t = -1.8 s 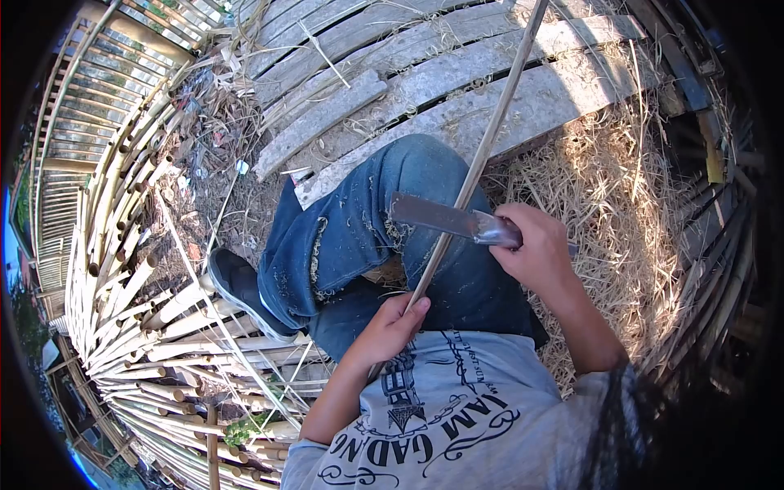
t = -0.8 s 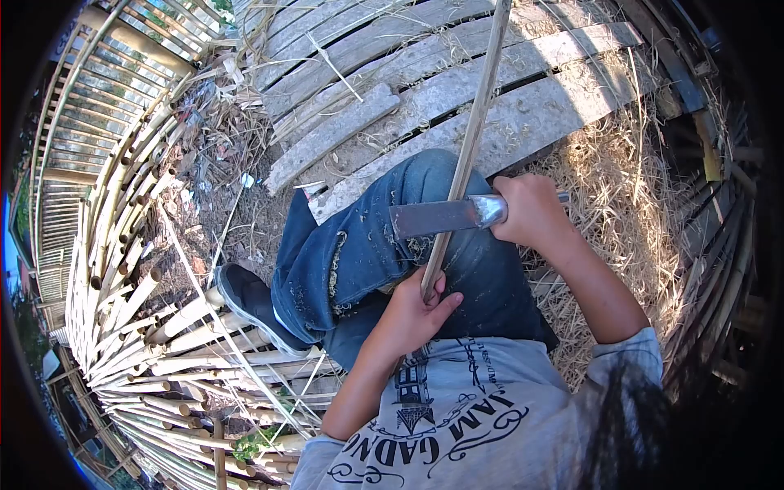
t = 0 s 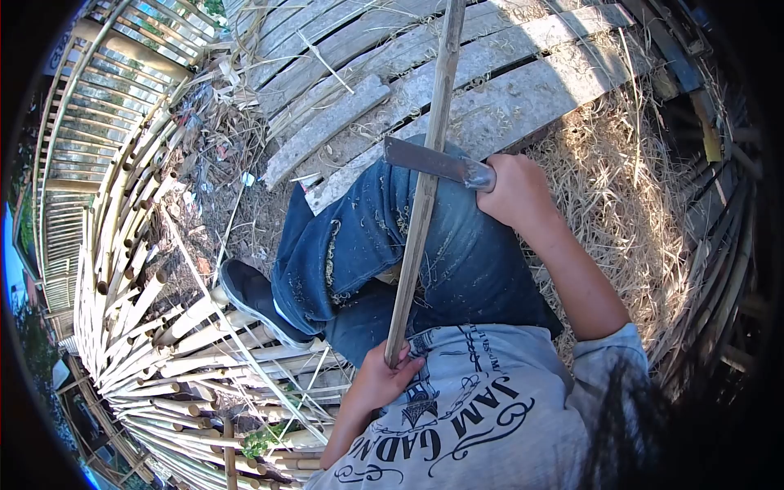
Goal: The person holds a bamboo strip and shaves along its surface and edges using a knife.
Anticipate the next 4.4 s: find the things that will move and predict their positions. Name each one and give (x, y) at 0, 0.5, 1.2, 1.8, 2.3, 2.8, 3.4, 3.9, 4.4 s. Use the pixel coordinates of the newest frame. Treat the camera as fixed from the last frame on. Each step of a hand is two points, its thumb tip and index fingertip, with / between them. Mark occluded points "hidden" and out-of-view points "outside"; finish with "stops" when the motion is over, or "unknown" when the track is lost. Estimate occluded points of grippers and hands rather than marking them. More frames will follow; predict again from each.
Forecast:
long bamboo strip: (430, 171) (435, 161) (414, 199) (442, 191) (459, 171) (448, 196) (447, 229) (445, 232) (446, 222)
broad-bladed knife: (447, 194) (447, 191) (438, 195) (452, 200) (449, 197) (448, 190) (453, 188) (455, 186) (464, 211)
left hand: (423, 359)/(401, 362) (421, 324)/(407, 331) (400, 381)/(387, 382) (401, 375)/(387, 374) (410, 341)/(409, 342) (405, 368)/(406, 367) (392, 404)/(392, 404) stops

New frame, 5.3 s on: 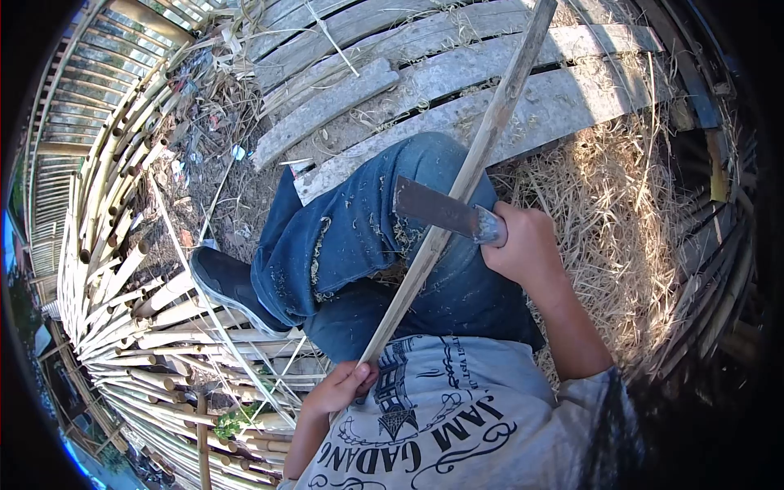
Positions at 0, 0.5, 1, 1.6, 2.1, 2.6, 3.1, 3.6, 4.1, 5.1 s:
long bamboo strip: (463, 186) (445, 169) (446, 170) (435, 180) (425, 190) (424, 186) (443, 155) (446, 167) (436, 176) (500, 182)
broad-bladed knife: (456, 216) (454, 212) (448, 229) (438, 233) (465, 181) (475, 226) (449, 217) (453, 218) (455, 213) (514, 218)
left hand: (366, 362)/(367, 388) (397, 278)/(407, 312) (411, 266)/(412, 296) (404, 291)/(401, 313) (370, 361)/(370, 375) (399, 331)/(393, 310) (385, 318)/(379, 297) (394, 330)/(367, 323) (387, 348)/(364, 348) (406, 322)/(406, 344)
right hand: (489, 233)/(497, 226) (487, 231)/(496, 225) (490, 237)/(497, 230) (484, 241)/(493, 229) (488, 222)/(497, 219) (487, 240)/(497, 229) (488, 232)/(498, 225) (486, 233)/(496, 227) (488, 228)/(498, 221) (488, 242)/(507, 244)

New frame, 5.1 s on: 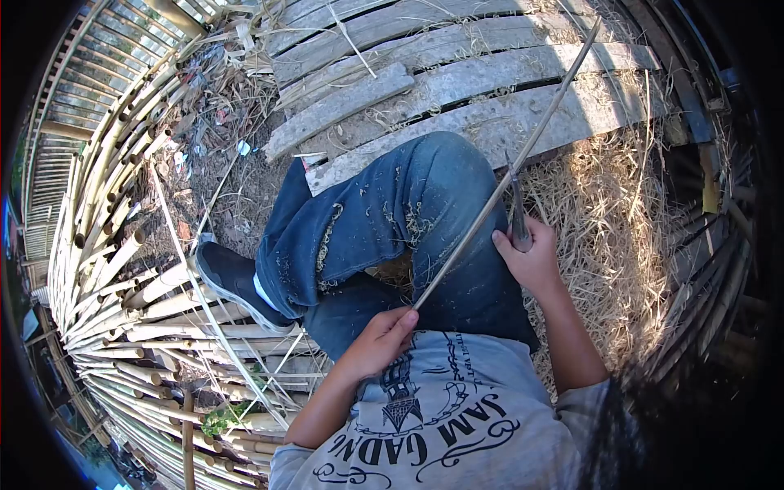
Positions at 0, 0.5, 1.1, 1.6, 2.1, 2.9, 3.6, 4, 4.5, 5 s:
long bamboo strip: (506, 180) (466, 156) (499, 172) (486, 172) (477, 191) (463, 213) (456, 215) (463, 209) (465, 204) (453, 202)
broad-bladed knife: (518, 214) (463, 229) (449, 248) (458, 247) (456, 234) (451, 230) (445, 239) (454, 247) (449, 246) (467, 197)
left hand: (414, 310)/(412, 334) (420, 280)/(421, 282) (435, 284)/(433, 277) (429, 279)/(429, 269) (414, 309)/(408, 312) (373, 358)/(371, 359) (367, 368)/(365, 369) (374, 365)/(372, 362) stops
right hand: (494, 235)/(511, 239) (470, 266)/(506, 241) (457, 276)/(501, 241) (463, 277)/(502, 242) (453, 263)/(494, 235) (448, 258)/(495, 239) (445, 267)/(495, 243) (464, 260)/(509, 235) (460, 269)/(502, 242) (468, 238)/(508, 219)

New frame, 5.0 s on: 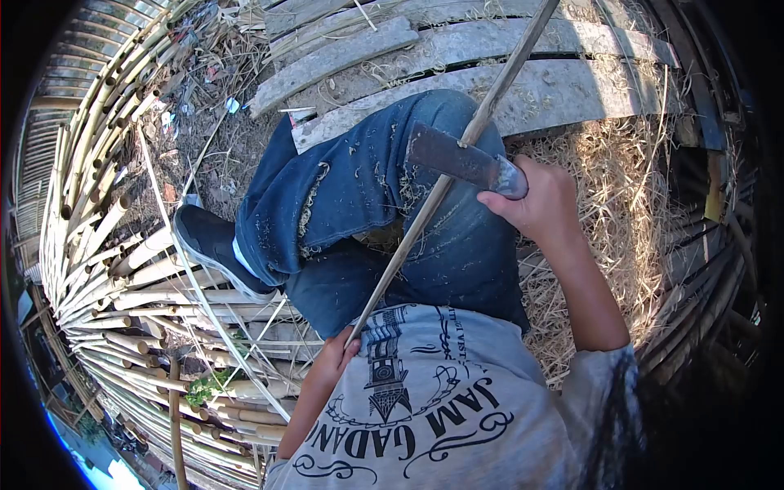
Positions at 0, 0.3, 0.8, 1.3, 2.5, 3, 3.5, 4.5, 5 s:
long bamboo strip: (452, 169) (447, 166) (453, 163) (477, 172) (480, 153) (499, 121) (497, 126) (489, 133) (476, 162)
broad-bladed knife: (470, 164) (467, 165) (484, 142) (502, 164) (466, 201) (458, 206) (456, 207) (459, 204) (453, 204)
left hand: (361, 340)/(359, 338) (359, 341)/(358, 335) (361, 341)/(357, 337) (361, 337)/(357, 336) (376, 310)/(375, 312) (439, 236)/(439, 259) (441, 233)/(443, 228) (428, 246)/(425, 266) (386, 305)/(384, 310)
right hand: (469, 210)/(515, 193) (469, 221)/(518, 199) (477, 195)/(530, 170) (499, 207)/(546, 184) (461, 239)/(506, 218) (462, 244)/(505, 214) (453, 236)/(500, 210) (451, 247)/(498, 222) (451, 229)/(498, 217)

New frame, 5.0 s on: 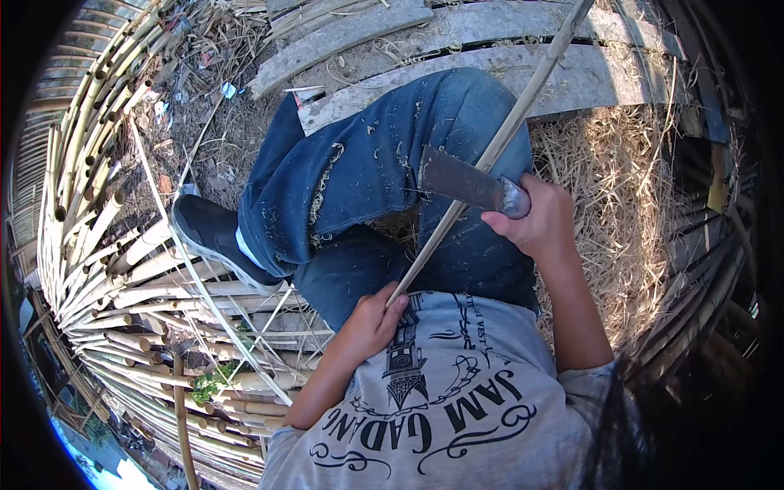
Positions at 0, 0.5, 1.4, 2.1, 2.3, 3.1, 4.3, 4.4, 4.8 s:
long bamboo strip: (497, 145) (484, 157) (515, 128) (494, 153) (475, 165) (471, 159) (517, 117) (506, 123) (485, 149)
broad-bladed knife: (477, 187) (500, 162) (465, 214) (505, 158) (496, 161) (493, 183) (476, 194) (463, 209) (458, 211)
left hand: (406, 294)/(403, 300) (379, 316)/(380, 315) (437, 250)/(436, 241) (391, 311)/(387, 314) (366, 332)/(366, 332) (365, 332)/(366, 322) (437, 236)/(424, 238) (426, 247)/(415, 248) (399, 277)/(388, 281)
right hand: (477, 214)/(521, 202) (486, 206)/(522, 202) (470, 245)/(523, 207) (488, 198)/(524, 193) (485, 200)/(524, 189) (492, 228)/(538, 205) (481, 234)/(520, 211) (474, 241)/(519, 214) (464, 242)/(518, 215)

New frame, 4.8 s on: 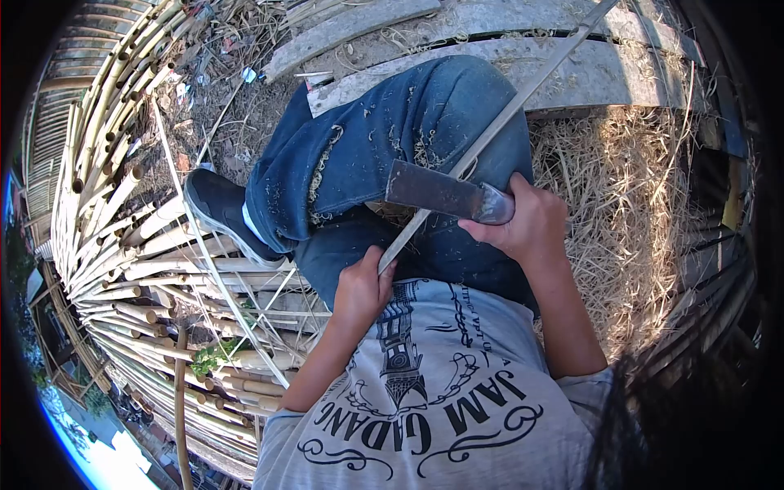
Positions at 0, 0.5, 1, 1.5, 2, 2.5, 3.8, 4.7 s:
long bamboo strip: (486, 137) (482, 153) (490, 151) (494, 136) (496, 130) (526, 98) (530, 89) (512, 115)
broad-bladed knife: (452, 196) (473, 174) (463, 193) (574, 84) (484, 169) (540, 118) (482, 177) (459, 199)
left hand: (392, 260)/(381, 263) (357, 303)/(347, 301) (365, 301)/(356, 299) (363, 298)/(355, 299) (376, 295)/(367, 300) (403, 252)/(394, 265) (436, 226)/(422, 235) (406, 255)/(393, 249)
right hand: (456, 227)/(514, 204) (463, 211)/(517, 200) (480, 212)/(532, 195) (537, 143)/(576, 147) (484, 214)/(524, 191) (555, 159)/(549, 155) (483, 220)/(516, 196) (453, 228)/(508, 204)

